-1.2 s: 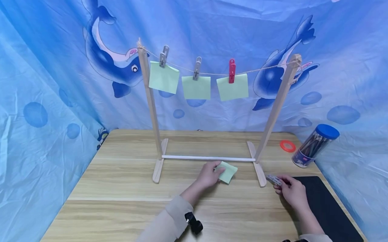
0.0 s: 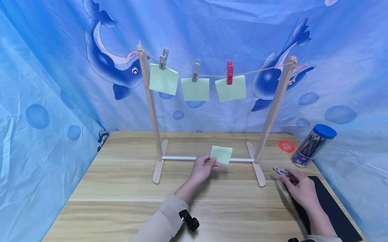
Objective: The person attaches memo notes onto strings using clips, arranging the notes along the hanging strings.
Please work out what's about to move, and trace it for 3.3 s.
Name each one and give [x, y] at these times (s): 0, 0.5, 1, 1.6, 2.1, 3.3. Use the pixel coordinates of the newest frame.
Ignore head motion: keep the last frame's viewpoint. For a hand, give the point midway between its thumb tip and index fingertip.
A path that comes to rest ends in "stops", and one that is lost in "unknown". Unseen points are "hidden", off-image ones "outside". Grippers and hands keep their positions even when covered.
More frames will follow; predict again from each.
green memo note: [221, 155] [234, 139] [246, 122] [253, 110] [262, 100] [268, 90]
gray clothespin clip: [281, 172] [289, 151] [297, 117] [301, 84] [294, 56] [278, 59]
left hand: [215, 160] [223, 144] [232, 128] [238, 116] [246, 107] [254, 97]
right hand: [281, 175] [293, 151] [304, 114] [308, 78] [298, 50] [279, 44]

